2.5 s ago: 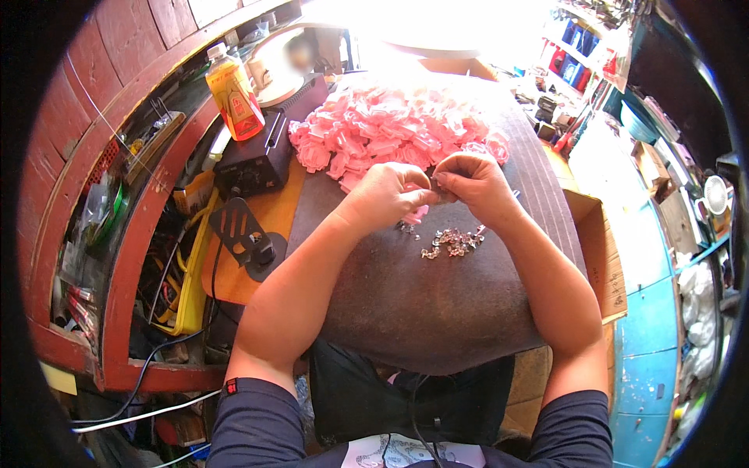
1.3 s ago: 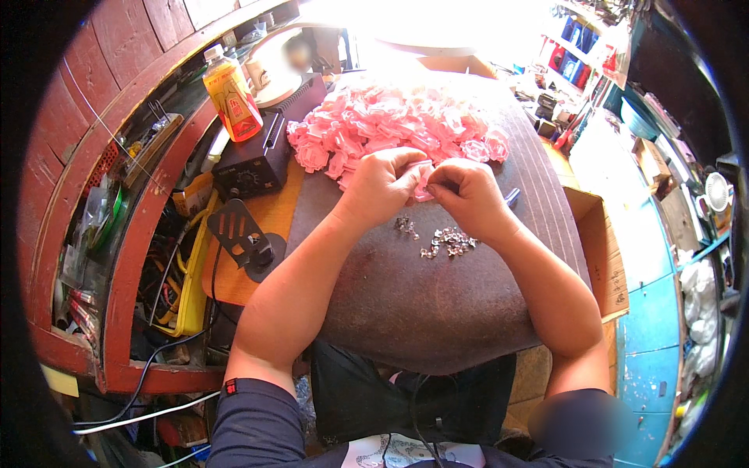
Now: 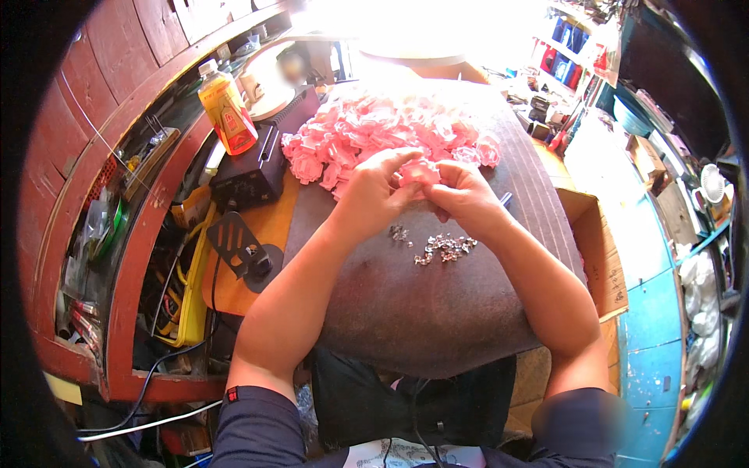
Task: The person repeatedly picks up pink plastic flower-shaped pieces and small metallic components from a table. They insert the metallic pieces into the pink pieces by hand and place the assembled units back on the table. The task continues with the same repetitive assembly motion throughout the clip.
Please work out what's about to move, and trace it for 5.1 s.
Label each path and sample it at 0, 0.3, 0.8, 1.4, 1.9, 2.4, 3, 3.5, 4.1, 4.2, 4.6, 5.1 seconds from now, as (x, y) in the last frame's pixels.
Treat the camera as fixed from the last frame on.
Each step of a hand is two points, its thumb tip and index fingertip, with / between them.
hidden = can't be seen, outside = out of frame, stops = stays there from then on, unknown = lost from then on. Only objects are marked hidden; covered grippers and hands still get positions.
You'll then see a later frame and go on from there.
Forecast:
pink plastic flower-shaped piece: (419, 173) (417, 171) (420, 170) (588, 233) hidden hidden hidden hidden hidden hidden hidden hidden
pink plastic flower-shaped piece: hidden hidden hidden (444, 179) (423, 181) (417, 173) (396, 162) (414, 214) (413, 216) (413, 211) (415, 186) (417, 188)
left hand: (419, 179)/(419, 153) (413, 182)/(415, 153) (415, 175)/(415, 149) (399, 160)/(394, 142) (433, 184)/(422, 157) (415, 163)/(413, 158) (387, 146)/(392, 142) (425, 195)/(426, 186) (423, 197)/(418, 190) (418, 188)/(412, 184) (415, 176)/(415, 165) (420, 180)/(419, 170)
right hand: (424, 185)/(422, 189) (422, 181)/(423, 186) (422, 176)/(419, 178) (441, 184)/(454, 158) (429, 180)/(429, 174) (420, 188)/(418, 187) (413, 236)/(418, 230) (427, 177)/(426, 181) (430, 189)/(428, 187) (436, 183)/(433, 180) (427, 191)/(426, 188) (426, 195)/(428, 196)

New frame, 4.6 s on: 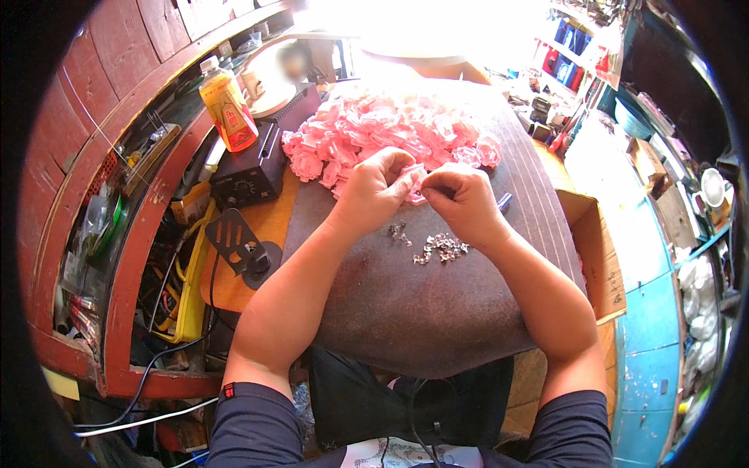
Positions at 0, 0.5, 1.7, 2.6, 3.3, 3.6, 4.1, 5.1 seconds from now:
pink plastic flower-shaped piece: (414, 185) (417, 187) (413, 183) (419, 176) (417, 169) (403, 153) (393, 161) (411, 201)
left hand: (415, 175)/(415, 165) (419, 179)/(419, 169) (414, 173)/(412, 166) (417, 184)/(413, 159) (413, 175)/(407, 148) (398, 160)/(387, 140) (399, 163)/(394, 145) (418, 169)/(428, 177)
right hand: (427, 191)/(425, 187) (425, 194)/(427, 195) (425, 208)/(422, 201) (423, 188)/(422, 185) (426, 177)/(426, 182) (419, 236)/(423, 231) (423, 233)/(423, 230) (430, 179)/(427, 176)

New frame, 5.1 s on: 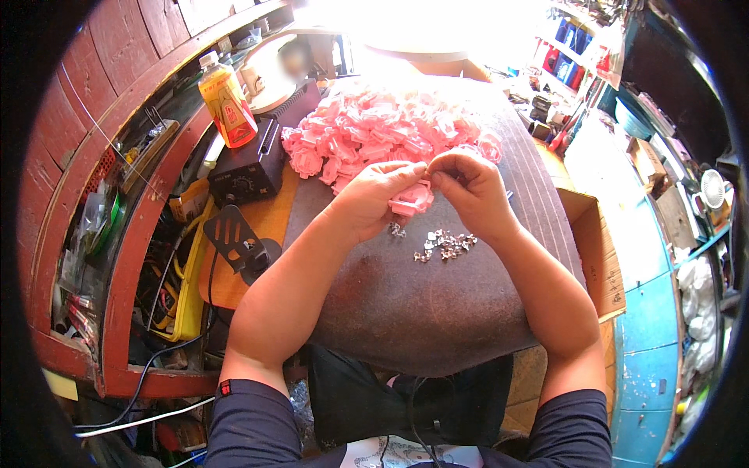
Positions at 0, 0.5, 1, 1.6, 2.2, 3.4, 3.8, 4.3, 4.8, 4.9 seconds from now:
pink plastic flower-shaped piece: (412, 198) (411, 201) (409, 179) (416, 184) (416, 174) (416, 171) hidden hidden hidden hidden
left hand: (419, 166)/(429, 174) (420, 170)/(429, 176) (404, 165)/(407, 154) (416, 175)/(416, 156) (415, 174)/(415, 151) (420, 171)/(419, 148) (426, 193)/(427, 190) (382, 458)/(420, 403) (370, 453)/(413, 406) (361, 459)/(413, 410)
right hand: (431, 176)/(428, 173) (432, 174)/(431, 174) (430, 187)/(429, 187) (426, 190)/(434, 189) (431, 175)/(428, 171) (428, 185)/(427, 181) (498, 131)/(487, 130) (468, 170)/(474, 143) (473, 166)/(471, 150) (474, 166)/(473, 150)

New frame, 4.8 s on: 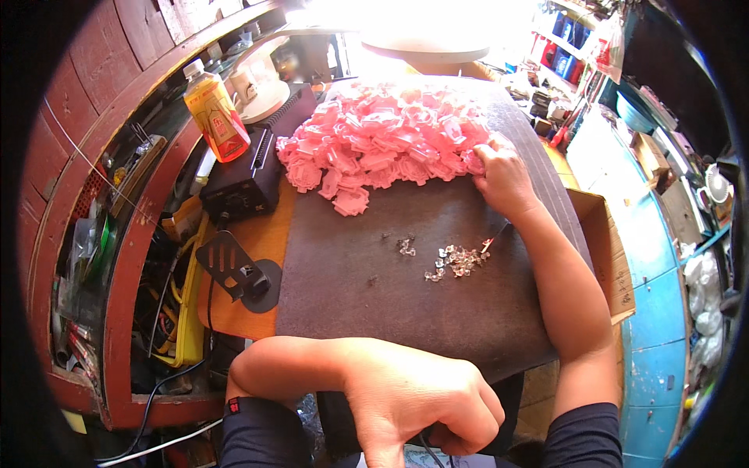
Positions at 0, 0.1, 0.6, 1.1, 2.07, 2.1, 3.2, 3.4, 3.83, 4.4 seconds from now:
pink plastic flower-shaped piece: (474, 160) (476, 162) (477, 161) (480, 161) (457, 187) (453, 190) (431, 219) (430, 215) (428, 206) (434, 195)
small metal clip: hidden hidden hidden hidden hidden hidden (445, 192) (441, 194) (452, 176) hidden
left hand: outside/(432, 443) outside/(432, 448) outside/(435, 440) outside (433, 176)/(425, 162) (438, 180)/(429, 166) (442, 201)/(441, 197) (437, 206)/(433, 195) (431, 189)/(434, 180) (434, 183)/(435, 168)
right hand: (482, 172)/(480, 154) (484, 172)/(482, 155) (481, 177)/(481, 149) (480, 171)/(481, 154) (457, 180)/(449, 163) (454, 183)/(446, 167) (448, 187)/(445, 192) (443, 194)/(442, 197) (453, 180)/(452, 181) (443, 200)/(443, 200)

